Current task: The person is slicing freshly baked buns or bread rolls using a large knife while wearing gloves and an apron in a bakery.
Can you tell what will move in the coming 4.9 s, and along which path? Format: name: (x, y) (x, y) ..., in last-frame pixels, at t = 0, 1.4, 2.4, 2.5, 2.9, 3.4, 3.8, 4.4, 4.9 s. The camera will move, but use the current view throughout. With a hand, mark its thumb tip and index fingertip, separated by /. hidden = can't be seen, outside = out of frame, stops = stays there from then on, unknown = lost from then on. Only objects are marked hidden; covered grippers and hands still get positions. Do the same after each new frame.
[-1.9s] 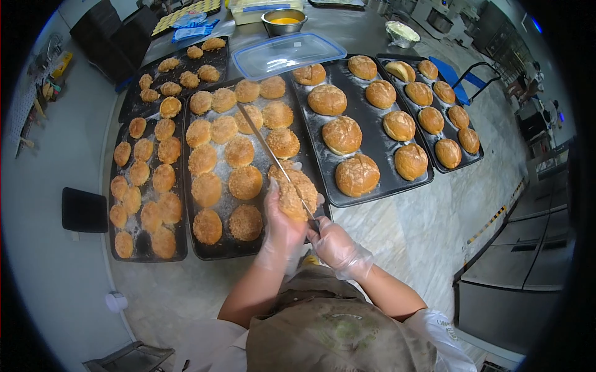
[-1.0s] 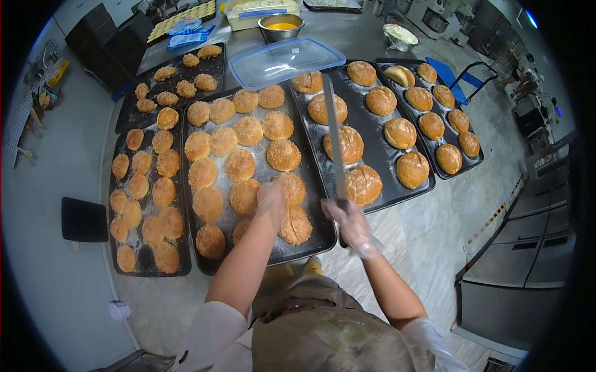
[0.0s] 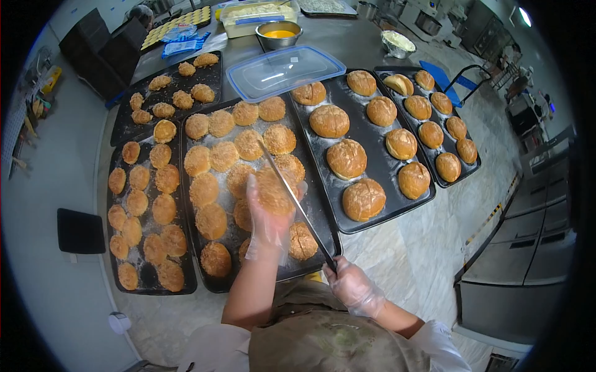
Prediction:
long serrated knife: (297, 205) (314, 229) (296, 159) (293, 164) (242, 188) (253, 178) (248, 179) (250, 192) (262, 163)
round crumb-topped bun: (276, 192) (291, 192) (294, 204) stops
round crumb-topped bun: (245, 214) (245, 214) (258, 210) (252, 212) (230, 199) (248, 198) (252, 199) (248, 207) (256, 218)
left hand: (252, 178)/(275, 167) (271, 174)/(290, 166) (251, 195)/(255, 199) (241, 194)/(254, 195) (206, 190)/(235, 180) (222, 185)/(243, 174) (227, 188)/(245, 175) (227, 199)/(244, 187) (203, 205)/(201, 203)
right hand: (324, 264)/(331, 261) (338, 284)/(341, 282) (273, 203)/(274, 199) (270, 206)/(270, 204) (269, 255)/(273, 252) (280, 249)/(290, 248) (282, 250)/(290, 245) (287, 249)/(289, 250) (275, 240)/(279, 233)

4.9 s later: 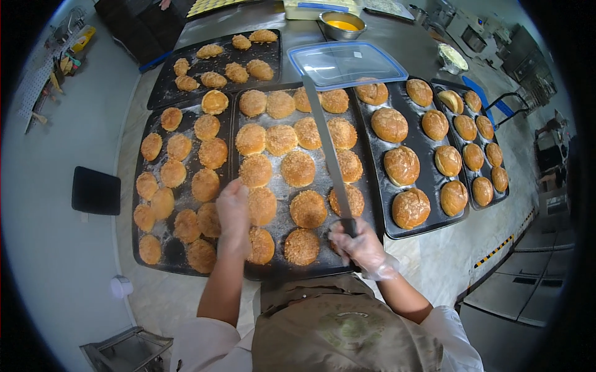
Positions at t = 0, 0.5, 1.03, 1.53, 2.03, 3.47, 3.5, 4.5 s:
long serrated knife: (330, 156) (296, 149) (281, 176) (241, 124) (237, 182) (249, 179) (259, 174) (270, 99)
round crumb-topped bun: (260, 206) (266, 201) (264, 214) (267, 232) (237, 199) (233, 205) (232, 206) (259, 226)
round crumb-topped bun: (255, 171) (255, 171) (255, 171) (263, 197) (260, 199) (260, 199) (260, 199) (249, 180)
left hand: (250, 188)/(245, 184) (253, 183)/(263, 186) (252, 204)/(267, 196) (256, 224)/(274, 217) (206, 198)/(228, 174) (217, 198)/(235, 178) (214, 198)/(232, 182) (228, 161)/(255, 154)
right hand: (332, 237)/(335, 230) (277, 205)/(280, 196) (310, 231)/(311, 234) (270, 175)/(276, 176) (287, 248)/(294, 248) (294, 243)/(297, 247) (303, 241)/(304, 246) (277, 179)/(276, 168)

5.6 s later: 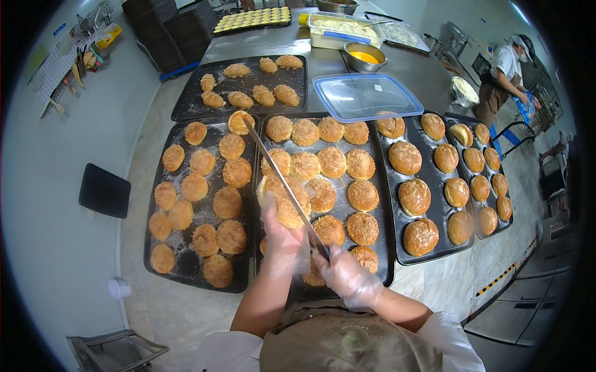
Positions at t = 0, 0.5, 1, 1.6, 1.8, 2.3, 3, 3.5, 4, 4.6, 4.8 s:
long serrated knife: (285, 186) (279, 185) (364, 212) (354, 151) (361, 152) (341, 167) (329, 180) (326, 182) (323, 191) (407, 168) (396, 157)
round crumb-topped bun: (284, 199) (291, 207) (278, 210) (275, 205) stops
round crumb-topped bun: (319, 194) (319, 194) (319, 194) (318, 197) (331, 199) (322, 182) (335, 186) (335, 193) (328, 190) (316, 192) (312, 193)
left hand: (264, 198)/(279, 178) (272, 202)/(286, 183) (272, 195)/(281, 189) (314, 180)/(313, 183) (327, 179)/(326, 184) (300, 166)/(321, 159) (314, 169)/(335, 159) (311, 169)/(336, 164) (307, 170)/(329, 164) (335, 178)/(333, 181) (354, 183)/(353, 190)
right hand: (316, 254)/(323, 250) (313, 253)/(321, 249) (361, 274)/(359, 275) (335, 196)/(337, 195) (336, 194)/(340, 194) (359, 226)/(356, 227) (357, 247)/(362, 246) (352, 245)/(359, 244) (346, 251)/(350, 250) (391, 216)/(392, 215) (377, 199)/(379, 191)

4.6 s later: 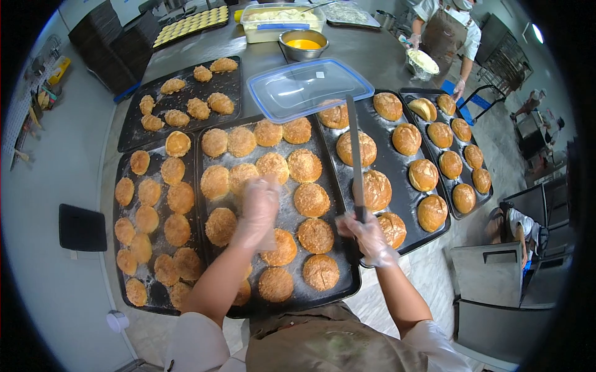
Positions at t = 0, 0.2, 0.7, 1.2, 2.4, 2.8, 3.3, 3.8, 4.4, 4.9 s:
long serrated knife: (357, 163) (345, 150) (328, 137) (299, 207) (303, 195) (375, 169) (327, 120) (319, 115) (299, 176) (292, 158)
round crumb-topped bun: (311, 200) (313, 201) (293, 196) (280, 195) (303, 197) (310, 190) (295, 205) stops
round crumb-topped bun: (304, 166) (304, 166) (304, 166) (304, 166) (304, 166) (304, 166) (302, 167) (296, 168) (296, 184) (303, 178)
left hand: (278, 186)/(277, 189) (302, 186)/(304, 193) (274, 177)/(297, 175) (255, 179)/(282, 168) (280, 179)/(304, 171) (299, 173)/(288, 172) (301, 162)/(295, 153) (283, 152)/(296, 147) (275, 166)/(291, 155) (283, 165)/(299, 152)
right hand: (345, 219)/(346, 218) (329, 200)/(332, 190) (326, 210)/(327, 203) (327, 270)/(334, 263) (325, 257)/(329, 258) (371, 232)/(371, 238) (311, 167)/(316, 159) (327, 182)/(329, 179) (324, 239)/(332, 233) (318, 224)/(327, 222)

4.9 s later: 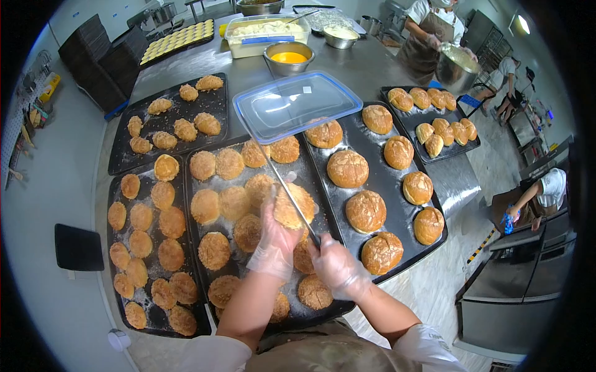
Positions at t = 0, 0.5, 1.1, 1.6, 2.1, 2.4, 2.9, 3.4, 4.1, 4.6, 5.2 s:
long serrated knife: (282, 182) (285, 184) (364, 200) (283, 144) (300, 149) (322, 140) (272, 191) (271, 201) (268, 223) (270, 223) (315, 208)
round crumb-topped bun: (293, 206) (304, 215) (299, 187) (288, 182) stops
round crumb-topped bun: (261, 190) (261, 190) (261, 190) (256, 194) (260, 193) (270, 184) (250, 211) (266, 217) (252, 210) (259, 210) (263, 189)
left hand: (273, 191)/(289, 176) (278, 195)/(301, 183) (284, 171)/(280, 167) (265, 192)/(264, 177) (267, 202)/(268, 188) (257, 168)/(269, 167) (222, 199)/(256, 185) (240, 198)/(260, 187) (224, 191)/(247, 184) (231, 192)/(257, 180) (249, 167)/(259, 166)
right hand: (312, 248)/(320, 245) (311, 246)/(322, 246) (362, 271)/(361, 271) (286, 201)/(289, 197) (285, 202)/(289, 198) (294, 193)/(299, 187) (298, 254)/(298, 249) (301, 264)/(308, 259) (302, 282)/(310, 278) (301, 279)/(312, 276) (322, 278)/(320, 274)

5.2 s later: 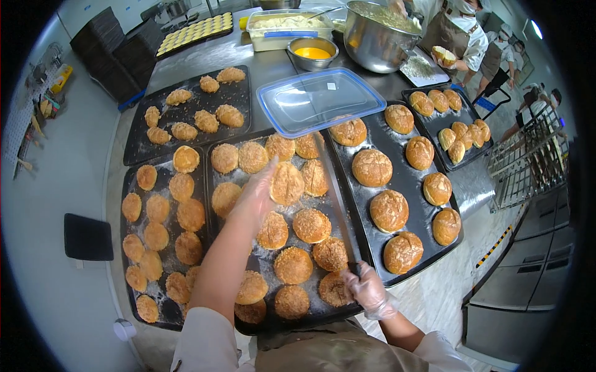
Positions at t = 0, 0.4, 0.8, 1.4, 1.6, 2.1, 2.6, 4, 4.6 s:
long serrated knife: (338, 205) (310, 175) (288, 168) (304, 144) (292, 142) (222, 162) (251, 216) (245, 198) (316, 214)
round crumb-topped bun: (286, 183) (288, 196) stops
round crumb-topped bun: (251, 195) (251, 195) (250, 199) (257, 197) (244, 222) (206, 232) (234, 236) (269, 234) (247, 218)
left hand: (272, 161)/(281, 160) (264, 179)/(260, 182) (251, 209)/(252, 187) (250, 176)/(256, 174) (245, 197)/(261, 196) (190, 212)/(212, 196) (212, 224)/(240, 199) (234, 215)/(266, 197) (221, 183)/(214, 175)
right hand: (343, 275)/(341, 271) (301, 239)/(305, 239) (274, 216)/(276, 215) (277, 199)/(282, 188) (269, 199)/(274, 191) (247, 243)/(248, 244) (289, 292)/(295, 283) (284, 273)/(293, 269) (324, 284)/(323, 284)

